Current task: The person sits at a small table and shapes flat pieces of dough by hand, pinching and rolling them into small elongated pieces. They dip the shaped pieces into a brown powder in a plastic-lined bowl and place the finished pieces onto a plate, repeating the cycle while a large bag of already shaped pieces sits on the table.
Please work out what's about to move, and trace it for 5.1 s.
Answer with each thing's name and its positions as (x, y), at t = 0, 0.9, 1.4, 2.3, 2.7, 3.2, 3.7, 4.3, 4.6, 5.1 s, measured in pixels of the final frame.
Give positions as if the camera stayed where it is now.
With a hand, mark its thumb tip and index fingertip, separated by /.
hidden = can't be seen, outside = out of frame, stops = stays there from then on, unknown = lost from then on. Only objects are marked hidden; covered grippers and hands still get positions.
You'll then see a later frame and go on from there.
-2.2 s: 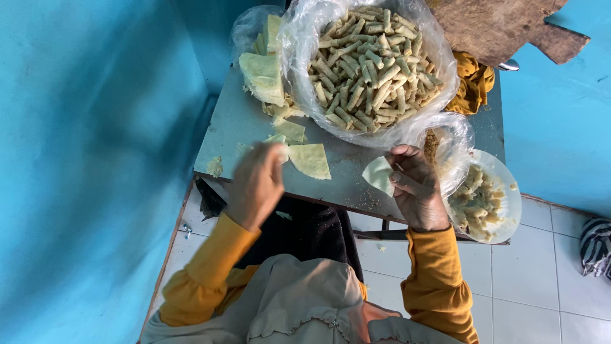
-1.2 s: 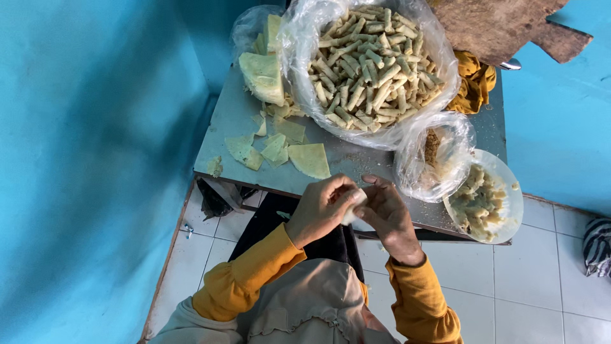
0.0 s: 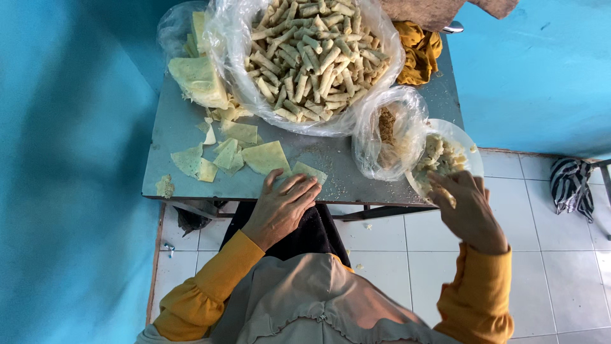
torn dough wrapper scrap: (240, 132) (240, 132) (240, 132) (240, 132) (240, 132) (240, 132) (240, 132) (244, 127) (247, 128) (302, 189)
left hand: (312, 206)/(318, 188) (321, 202)/(320, 180) (292, 204)/(299, 194) (293, 206)/(295, 196) (295, 205)/(295, 199) (294, 204)/(295, 195) (299, 205)/(300, 197) (294, 204)/(296, 196) (292, 203)/(293, 194) (293, 184)/(290, 171)
right hand: (433, 195)/(431, 176) (435, 183)/(419, 171) (399, 175)/(376, 166) (346, 179)/(319, 160) (333, 181)/(321, 163) (272, 140)/(256, 129) (278, 122)/(269, 105) (267, 119)/(254, 103) (268, 121)/(251, 98) (314, 182)/(300, 153)

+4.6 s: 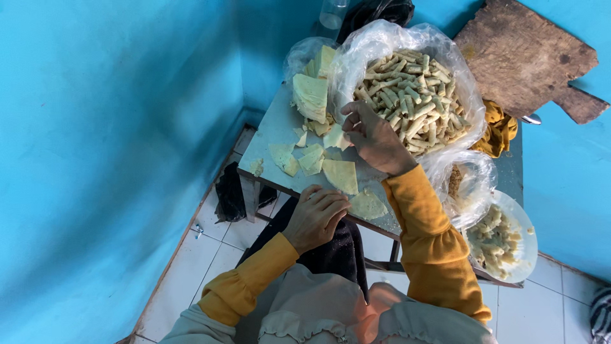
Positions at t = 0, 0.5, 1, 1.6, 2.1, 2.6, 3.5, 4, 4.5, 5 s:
torn dough wrapper scrap: (336, 138) (362, 203) (363, 208) (367, 204) (363, 205) (363, 205) (365, 211) (368, 212) stops
left hand: (343, 213)/(346, 206) (351, 197)/(353, 185) (349, 219)/(350, 210) (354, 219)/(353, 209) (348, 213)/(345, 205) (347, 205)/(343, 203) (352, 210)/(354, 201) (354, 219)/(361, 207) (353, 224)/(362, 209) (353, 219)/(359, 212)
right hand: (349, 138)/(342, 115) (369, 202)/(365, 173) (378, 209)/(380, 185) (398, 202)/(396, 188) (443, 177)/(445, 172) (429, 181)/(434, 175) (382, 199)/(383, 189) (382, 210)/(381, 189) (385, 207)/(385, 183) (373, 221)/(374, 196)

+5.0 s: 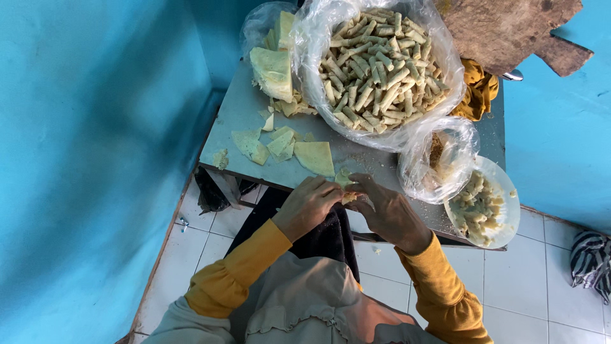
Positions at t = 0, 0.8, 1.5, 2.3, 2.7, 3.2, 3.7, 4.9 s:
pale dough wrapper: (347, 188) (345, 185) (346, 184) (344, 178) (342, 173) (340, 167) hidden hidden
triangular dough wrapper: (315, 157) (315, 157) (315, 157) (315, 157) (315, 157) (315, 157) (308, 151) (348, 187)
left hand: (335, 203)/(340, 195) (335, 200)/(337, 192) (332, 198)/(336, 190) (336, 196)/(336, 182) (326, 196)/(319, 192) (302, 156)/(301, 132) (289, 161)/(298, 135) (332, 205)/(331, 193)
right hand: (354, 204)/(353, 177) (351, 198)/(354, 179) (355, 193)/(360, 179) (355, 188)/(355, 168) (347, 189)/(351, 159) (348, 167)/(349, 138) (319, 169)/(320, 144) (464, 206)/(453, 188)

